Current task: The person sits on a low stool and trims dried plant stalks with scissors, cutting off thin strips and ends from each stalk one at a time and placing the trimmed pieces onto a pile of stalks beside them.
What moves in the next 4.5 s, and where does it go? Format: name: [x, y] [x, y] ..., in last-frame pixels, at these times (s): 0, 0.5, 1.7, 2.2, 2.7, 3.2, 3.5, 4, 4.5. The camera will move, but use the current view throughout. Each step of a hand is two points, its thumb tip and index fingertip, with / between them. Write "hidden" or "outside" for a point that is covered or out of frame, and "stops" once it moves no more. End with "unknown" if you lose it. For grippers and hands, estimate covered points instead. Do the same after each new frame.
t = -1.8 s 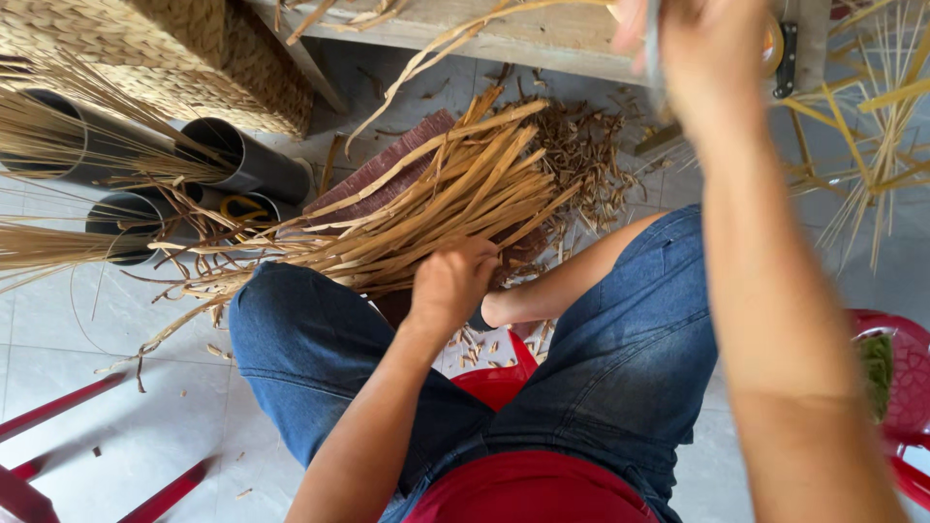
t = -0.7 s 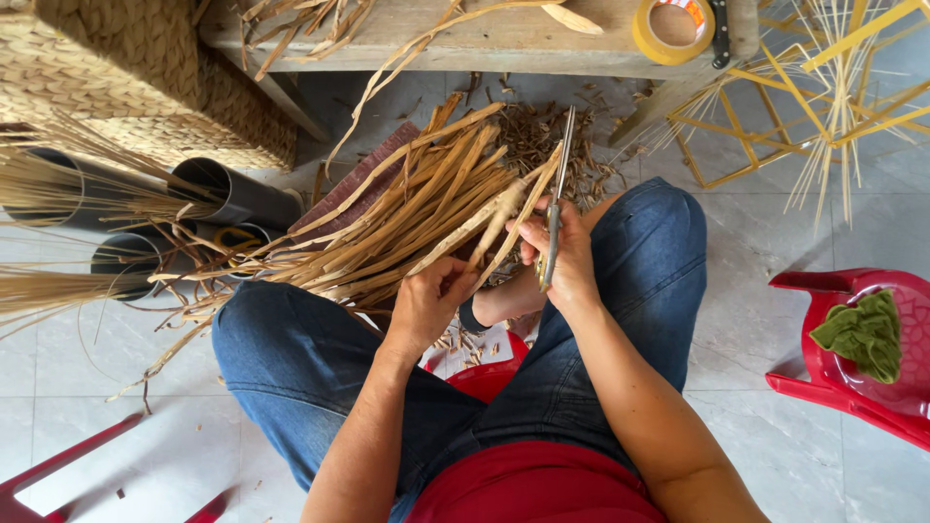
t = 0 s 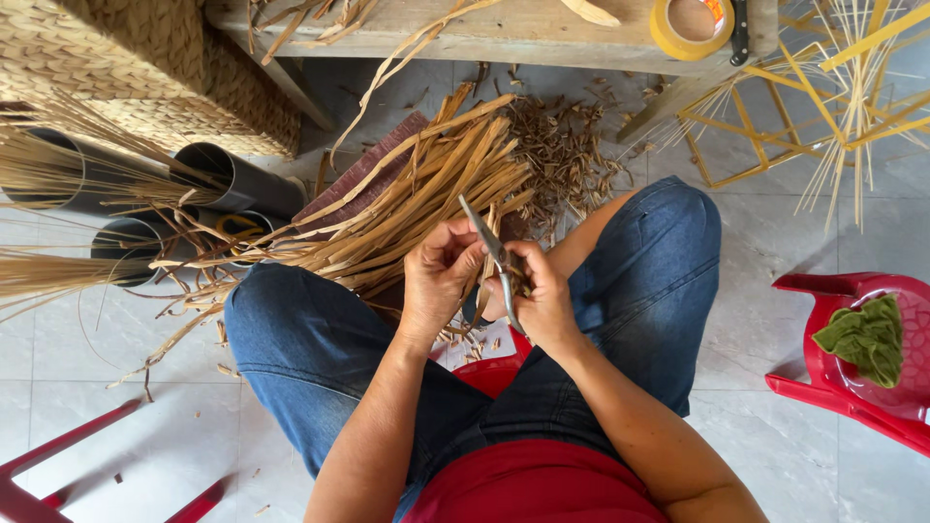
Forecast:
metal scissors: [501, 261] [517, 267] [576, 246] [527, 277] [489, 305] [512, 291] [481, 298] [534, 274] [562, 242]
small bunch of dried stalks: [484, 261] [480, 268] [453, 238] [471, 236] [457, 251] [466, 245] [463, 240] [441, 205] [456, 221]
left hand: [484, 242]/[483, 225] [475, 247]/[479, 235] [464, 226]/[467, 227] [484, 230]/[490, 230] [474, 233]/[487, 234] [482, 236]/[487, 229] [486, 235]/[504, 231] [450, 215]/[437, 205] [458, 245]/[444, 237]
right hand: [486, 285]/[501, 250] [498, 302]/[514, 248] [540, 257]/[547, 245] [494, 277]/[508, 260] [459, 281]/[465, 274] [473, 323]/[494, 283] [464, 337]/[475, 293] [505, 279]/[513, 261] [528, 255]/[538, 230]

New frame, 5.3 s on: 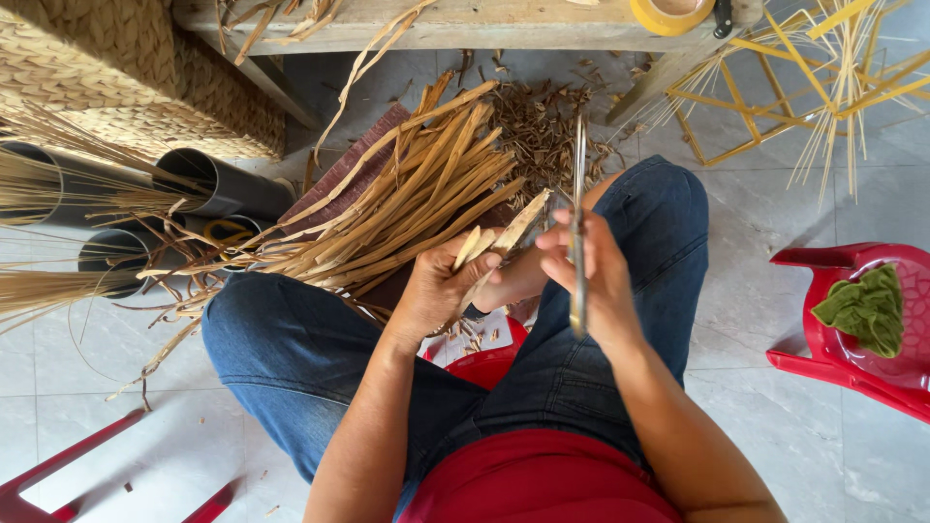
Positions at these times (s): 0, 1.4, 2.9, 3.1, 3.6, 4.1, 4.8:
metal scissors: [577, 225] [615, 251] [640, 303] [647, 292] [667, 282] [614, 294] [478, 277]
small bunch of dried stalks: [487, 250] [541, 295] [491, 302] [521, 295] [548, 301] [553, 311] [411, 231]
left hand: [500, 261]/[510, 236] [544, 320]/[529, 266] [503, 302]/[511, 279] [537, 307]/[543, 287] [553, 314]/[567, 306] [558, 318]/[573, 332] [351, 178]/[393, 201]
right hand: [544, 265]/[555, 219] [566, 281]/[586, 244] [620, 356]/[629, 283] [624, 340]/[627, 291] [656, 316]/[644, 274] [629, 320]/[599, 298] [463, 311]/[469, 265]

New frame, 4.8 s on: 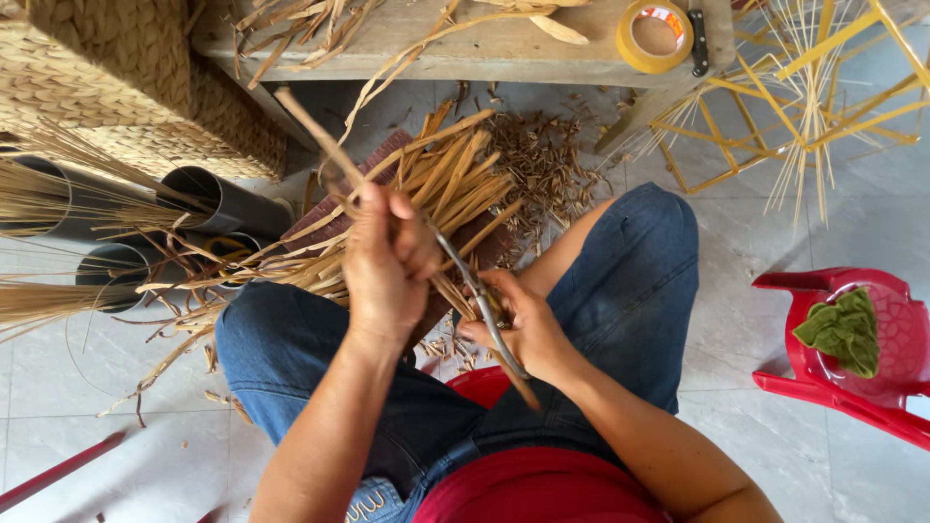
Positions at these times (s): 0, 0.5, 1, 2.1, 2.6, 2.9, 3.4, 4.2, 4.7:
metal scissors: [477, 293] [522, 178] [577, 35] [568, 218] [543, 205] [551, 216] [562, 215] [581, 210] [577, 212]
small bunch of dried stalks: hidden hidden hidden [492, 270] [494, 260] [510, 242] [511, 241] [511, 250] [514, 242]
left hand: [359, 194]/[399, 217] [251, 152]/[271, 124] [465, 254]/[456, 244] [491, 269]/[499, 253] [487, 255]/[481, 251] [499, 268]/[484, 260] [511, 262]/[488, 253] [504, 268]/[486, 241] [505, 266]/[506, 239]

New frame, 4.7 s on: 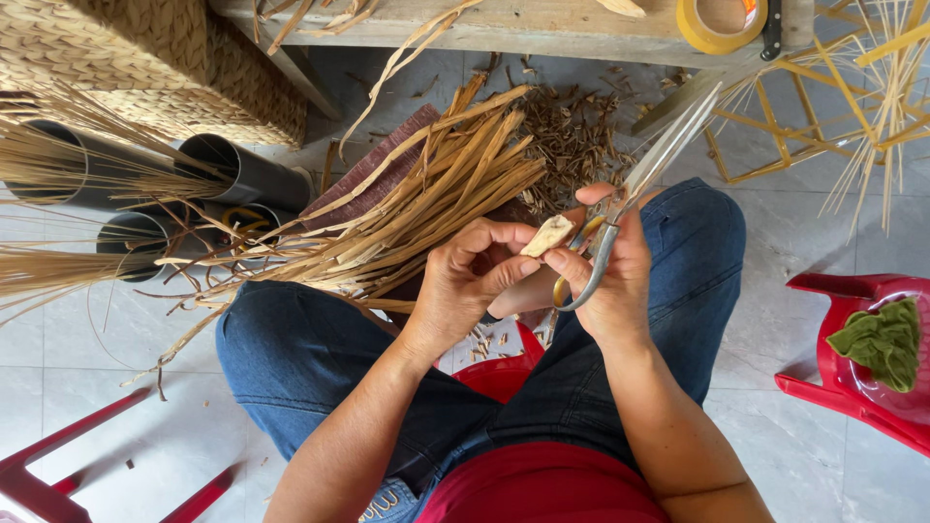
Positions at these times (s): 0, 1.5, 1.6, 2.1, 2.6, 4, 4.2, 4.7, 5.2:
metal scissors: [615, 212] [606, 255] [619, 252] [575, 249] [574, 244] [544, 254] [544, 258] [544, 254] [595, 250]
small bunch of dried stalks: [543, 240] [539, 222] [485, 185] [458, 191] [454, 190] [515, 215] [502, 215] [506, 229] [468, 187]
left hand: [533, 265]/[535, 236] [538, 239]/[540, 233] [486, 201]/[491, 206] [480, 204]/[469, 196] [473, 204]/[472, 196] [527, 231]/[513, 201] [528, 223]/[525, 210] [528, 230]/[533, 228] [495, 193]/[497, 186]
right hand: [551, 252]/[584, 195] [579, 275]/[575, 263] [591, 262]/[590, 243] [560, 256]/[560, 231] [561, 251]/[557, 228] [520, 288]/[547, 237] [511, 296]/[550, 232] [510, 291]/[552, 232] [566, 263]/[572, 244]

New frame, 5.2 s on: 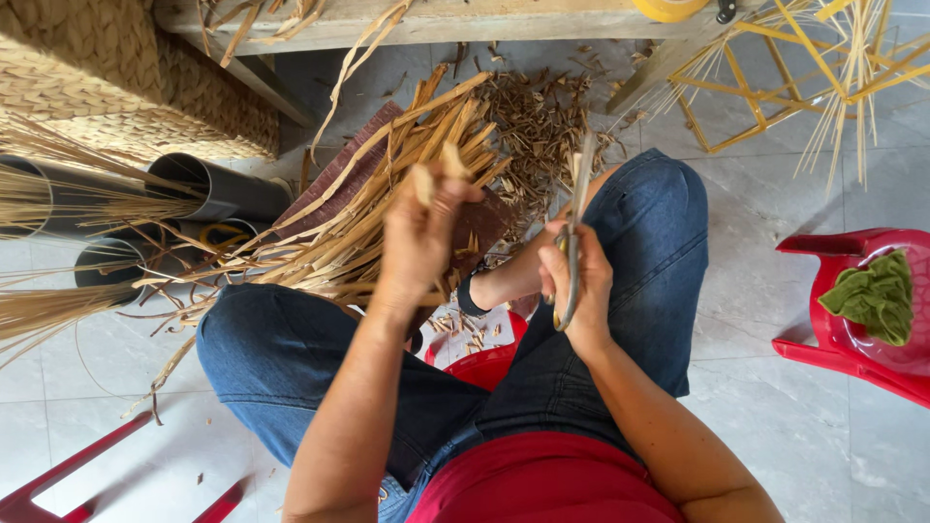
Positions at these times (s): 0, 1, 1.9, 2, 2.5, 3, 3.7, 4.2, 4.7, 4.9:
metal scissors: [571, 232] [586, 206] [527, 240] [521, 242] [521, 239] [545, 231] [565, 219] [621, 250] [768, 242] [756, 245]
small bunch of dried stalks: [434, 182] [450, 194] [464, 213] [465, 211] [469, 214] [470, 213] [522, 262] [528, 332] [578, 317] [579, 320]
left hand: [461, 185]/[464, 177] [453, 208]/[449, 202] [486, 209]/[490, 199] [488, 208]/[491, 200] [497, 208]/[498, 211] [496, 206]/[502, 204] [540, 332]/[527, 316] [386, 301]/[393, 284] [345, 305]/[357, 283] [330, 303]/[344, 285]
right hand: [544, 248]/[548, 228] [550, 223]/[569, 184] [495, 277]/[526, 215] [490, 280]/[520, 217] [490, 275]/[519, 215] [506, 260]/[522, 228] [529, 268]/[532, 225] [596, 306]/[586, 254] [723, 268]/[728, 235] [714, 266]/[721, 237]

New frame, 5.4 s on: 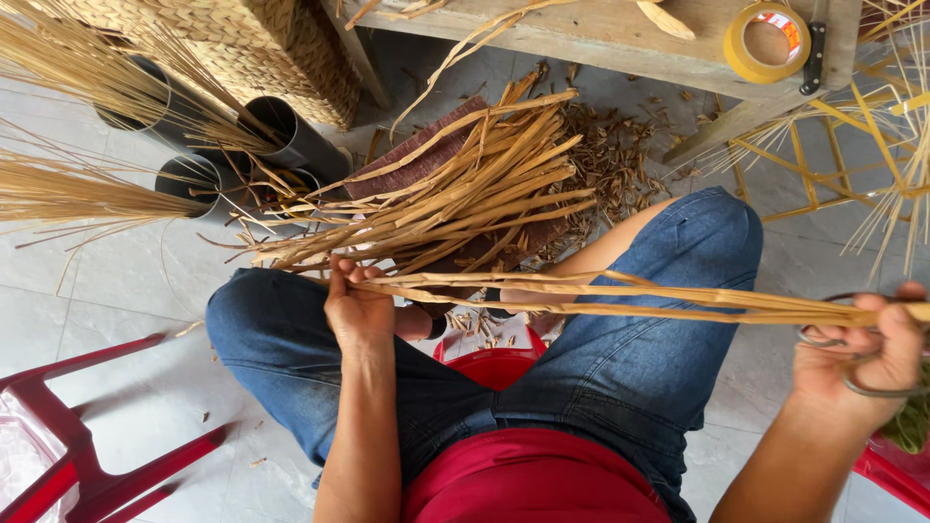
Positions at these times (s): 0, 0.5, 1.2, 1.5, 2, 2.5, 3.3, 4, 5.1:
metal scissors: [872, 341] [802, 317] [889, 383] [724, 330] [705, 311] [673, 308] [718, 226] [485, 299] [435, 202]
small bunch of dried stalks: [610, 296] [622, 318] [463, 326] [493, 296] [543, 286] [551, 288] [545, 342] [434, 255] [383, 199]
left hand: [321, 263]/[333, 248] [462, 294]/[506, 266] [458, 264]/[497, 250] [530, 282]/[550, 285] [575, 290]/[583, 289] [575, 296]/[580, 289] [534, 354]/[556, 345] [318, 162]/[373, 192] [211, 102]/[284, 137]
right hand: [891, 320]/[902, 314] [780, 318]/[784, 301] [878, 355]/[891, 337] [695, 366]/[725, 307] [671, 341]/[685, 299] [653, 343]/[663, 303] [722, 246]/[684, 236] [496, 314]/[505, 276] [428, 269]/[444, 199]

